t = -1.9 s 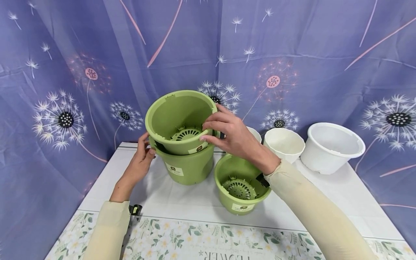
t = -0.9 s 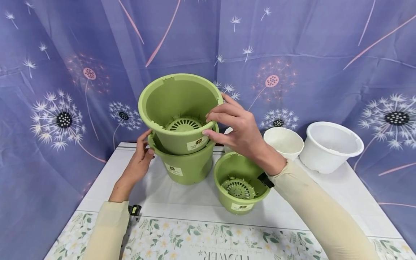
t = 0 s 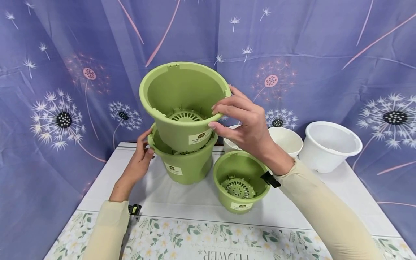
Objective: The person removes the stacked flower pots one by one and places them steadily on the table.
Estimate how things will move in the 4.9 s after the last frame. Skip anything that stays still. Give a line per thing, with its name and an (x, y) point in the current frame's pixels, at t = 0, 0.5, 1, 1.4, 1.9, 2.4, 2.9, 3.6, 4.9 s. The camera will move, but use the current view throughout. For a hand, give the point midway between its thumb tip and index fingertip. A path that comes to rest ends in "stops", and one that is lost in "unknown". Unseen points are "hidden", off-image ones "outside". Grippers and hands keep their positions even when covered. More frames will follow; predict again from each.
medium green plastic flower pot: (185, 106) (191, 105) (201, 103) (210, 103) (222, 103) (237, 104) (251, 108) (269, 111) (300, 123)
right hand: (213, 117) (221, 116) (233, 116) (243, 118) (255, 121) (268, 123) (283, 128) (304, 133) (339, 147)

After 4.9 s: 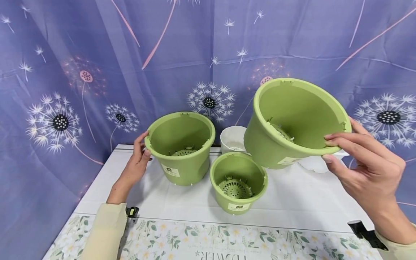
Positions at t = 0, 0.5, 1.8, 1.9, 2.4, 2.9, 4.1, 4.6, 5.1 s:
medium green plastic flower pot: (294, 123) (306, 128) (323, 143) (322, 145) (322, 152) (319, 158) (312, 174) (308, 178) (307, 182)
right hand: (331, 146) (344, 153) (363, 167) (363, 169) (363, 176) (359, 181) (349, 196) (344, 197) (345, 202)

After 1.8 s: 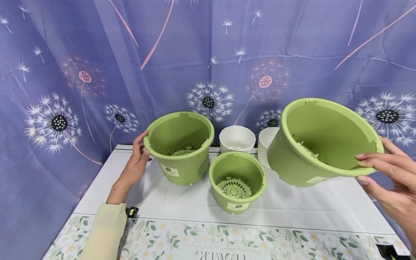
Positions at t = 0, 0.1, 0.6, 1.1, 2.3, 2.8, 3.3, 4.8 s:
medium green plastic flower pot: (322, 142) (321, 144) (321, 151) (318, 157) (311, 173) (307, 177) (306, 181) (306, 183)
right hand: (362, 165) (361, 167) (361, 174) (357, 180) (348, 195) (343, 196) (344, 201) (348, 197)

